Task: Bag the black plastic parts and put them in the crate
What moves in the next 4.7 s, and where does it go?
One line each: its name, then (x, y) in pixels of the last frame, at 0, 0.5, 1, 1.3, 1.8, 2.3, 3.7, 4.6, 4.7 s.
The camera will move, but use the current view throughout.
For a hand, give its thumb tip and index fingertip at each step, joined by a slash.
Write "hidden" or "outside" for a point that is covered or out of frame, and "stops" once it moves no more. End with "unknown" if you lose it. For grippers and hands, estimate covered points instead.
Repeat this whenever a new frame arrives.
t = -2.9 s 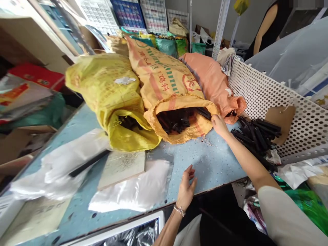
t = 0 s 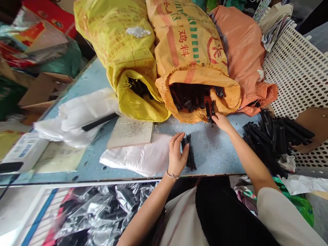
black plastic part: (190, 152) (200, 152) stops
black plastic part: (211, 112) (197, 159) (181, 159) (172, 154) (193, 153) stops
black plastic part: hidden hidden hidden hidden (203, 105) (197, 162) (207, 143) stops
black plastic part: hidden hidden hidden hidden hidden hidden (199, 123) (180, 151) (179, 152)
left hand: (188, 144)/(185, 135) (201, 151)/(201, 150) (185, 144)/(189, 149) (177, 149)/(171, 144) (180, 146)/(176, 136) (204, 158)/(202, 156) (187, 139)/(185, 128) (181, 150)/(182, 148) (181, 154)/(172, 144)
right hand: (213, 118)/(212, 119) (208, 152)/(206, 148) (190, 178)/(194, 170) (188, 158)/(191, 162) (207, 109)/(204, 113) (201, 147)/(205, 144) (208, 128)/(203, 133) (183, 179)/(190, 177) (184, 179)/(191, 177)

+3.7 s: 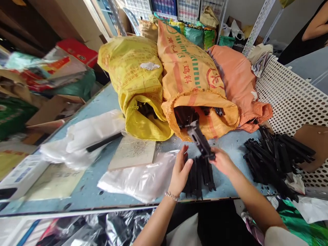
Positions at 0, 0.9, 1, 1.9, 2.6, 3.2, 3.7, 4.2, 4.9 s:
black plastic part: (209, 174) (209, 174) (209, 174) (209, 174) (209, 174) (222, 164) (226, 155) stops
black plastic part: (200, 176) (200, 176) (200, 176) (200, 176) (200, 176) (213, 172) (221, 164) stops
black plastic part: (201, 141) (183, 173) (181, 173) (203, 173) stops
black plastic part: hidden hidden hidden (204, 125) (197, 178) (183, 173) (193, 199) (201, 173) (190, 160)
left hand: (190, 159)/(188, 147) (185, 171)/(186, 169) (185, 176)/(176, 165) (185, 169)/(183, 159) (198, 170)/(201, 172) (182, 165)/(178, 159) (188, 177)/(194, 177) (177, 175)/(171, 177) (164, 183)/(172, 179)
right hand: (210, 146)/(205, 151) (187, 204)/(194, 201) (188, 205)/(194, 202) (206, 127)/(204, 130) (206, 164)/(205, 173) (212, 170)/(216, 155) (208, 193)/(203, 191) (205, 186)/(202, 185) (196, 172)/(193, 172)

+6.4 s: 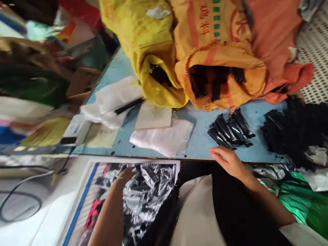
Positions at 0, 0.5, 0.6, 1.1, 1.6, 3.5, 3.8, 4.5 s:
black plastic part: (225, 129) (225, 129) (225, 129) (225, 129) (225, 129) (222, 120) (209, 136) (207, 135)
black plastic part: (218, 137) (205, 145) (207, 149) (205, 141) (194, 148) hidden hidden hidden
right hand: (214, 154)/(209, 152) (210, 147)/(208, 148) (215, 153)/(211, 155) (204, 152)/(203, 147) (202, 156)/(199, 151) (221, 125)/(222, 122) (214, 145)/(207, 145) (212, 145)/(210, 147)

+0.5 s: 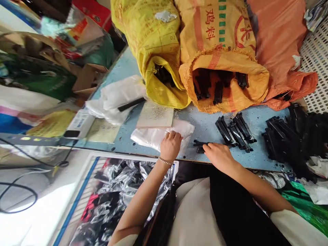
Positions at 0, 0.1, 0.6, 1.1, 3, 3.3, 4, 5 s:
black plastic part: (225, 132) (225, 132) (225, 132) (225, 132) (221, 124) (208, 138) (205, 138) (198, 145)
black plastic part: (203, 147) (205, 151) (203, 143) (192, 149) hidden hidden hidden hidden
right hand: (208, 150)/(206, 151) (212, 156)/(209, 157) (202, 154)/(202, 149) (199, 158)/(197, 153) (220, 129)/(221, 125) (212, 148)/(205, 147) (210, 148)/(208, 150) (206, 151)/(205, 151)

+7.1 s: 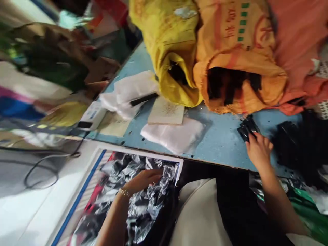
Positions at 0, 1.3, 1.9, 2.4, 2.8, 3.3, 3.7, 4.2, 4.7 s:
black plastic part: (253, 126) (253, 126) (253, 126) (253, 126) (251, 128) (240, 138) (231, 145) (213, 152) (208, 138)
black plastic part: (246, 132) (207, 147) (198, 139) hidden hidden hidden hidden hidden hidden
clear plastic bag: hidden (188, 135) (197, 137) hidden hidden hidden hidden hidden hidden
clear plastic bag: hidden hidden hidden hidden hidden (188, 134) (189, 134) (189, 134) (200, 135)
left hand: (164, 168)/(165, 166) (183, 137)/(188, 135) (206, 168)/(214, 152) unknown
right hand: (248, 141)/(249, 134) (212, 154)/(209, 156) (201, 152)/(200, 148) (217, 148)/(215, 145) (248, 133)/(250, 128) (247, 143)/(238, 140) (235, 149)/(234, 145) (220, 154)/(214, 157) (209, 144)/(204, 152)

